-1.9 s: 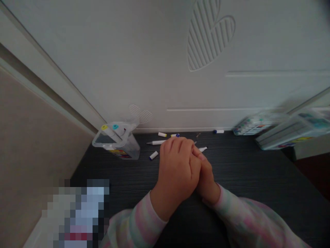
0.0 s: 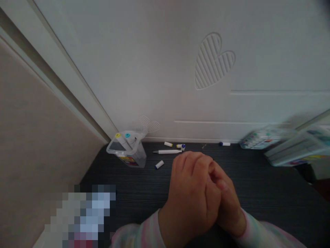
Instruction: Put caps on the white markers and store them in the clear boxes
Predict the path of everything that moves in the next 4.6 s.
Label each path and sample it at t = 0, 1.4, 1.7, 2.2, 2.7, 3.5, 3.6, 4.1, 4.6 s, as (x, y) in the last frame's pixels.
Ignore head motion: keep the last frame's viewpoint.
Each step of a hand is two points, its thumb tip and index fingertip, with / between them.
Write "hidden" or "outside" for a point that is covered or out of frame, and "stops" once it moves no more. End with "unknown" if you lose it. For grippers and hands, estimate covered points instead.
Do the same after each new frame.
white marker with pink cap: hidden (178, 156) (175, 157) (81, 138) (111, 139) (118, 144) stops
left hand: (208, 179)/(215, 166) (167, 160)/(162, 134) (167, 161)/(169, 150) (65, 131)/(40, 125) (109, 132)/(103, 127) (118, 141)/(115, 140) stops
right hand: (213, 179)/(200, 187) (180, 165)/(172, 157) (180, 164)/(171, 153) (200, 146)/(192, 140) (196, 151)/(189, 144) (192, 155)/(185, 148) stops

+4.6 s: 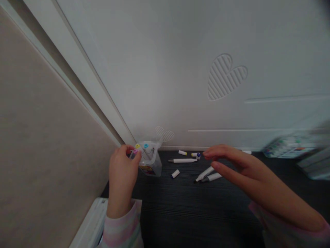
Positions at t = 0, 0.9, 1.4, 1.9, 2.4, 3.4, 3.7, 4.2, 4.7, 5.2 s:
white cap with dark blue end: (199, 156) (199, 156) (199, 156) (199, 155) (208, 157) stops
left hand: (138, 150)/(134, 150) (161, 149)/(159, 146) (185, 161)/(187, 160) (184, 162)/(186, 159) (185, 164)/(186, 162) stops
right hand: (212, 165)/(203, 158) (221, 156)/(213, 151) (208, 150)/(202, 148) (200, 156)/(196, 152) (208, 157)/(209, 157) stops

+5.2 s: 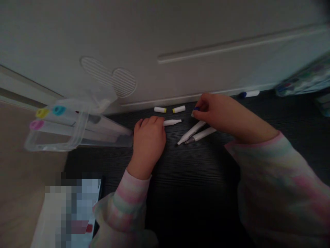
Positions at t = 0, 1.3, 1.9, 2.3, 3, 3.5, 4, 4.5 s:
left hand: (162, 126)/(164, 122) (160, 126)/(164, 121) (161, 126)/(164, 121) (161, 126)/(164, 120) (153, 129)/(150, 119) (164, 137)/(165, 135) (163, 144)/(159, 134) (160, 146)/(160, 144)
right hand: (196, 113)/(197, 110) (190, 111)/(193, 108) (190, 111)/(192, 108) (194, 111)/(192, 110) (193, 114)/(192, 112) (193, 114)/(193, 112) (193, 114)/(194, 112) (178, 115)/(179, 108)

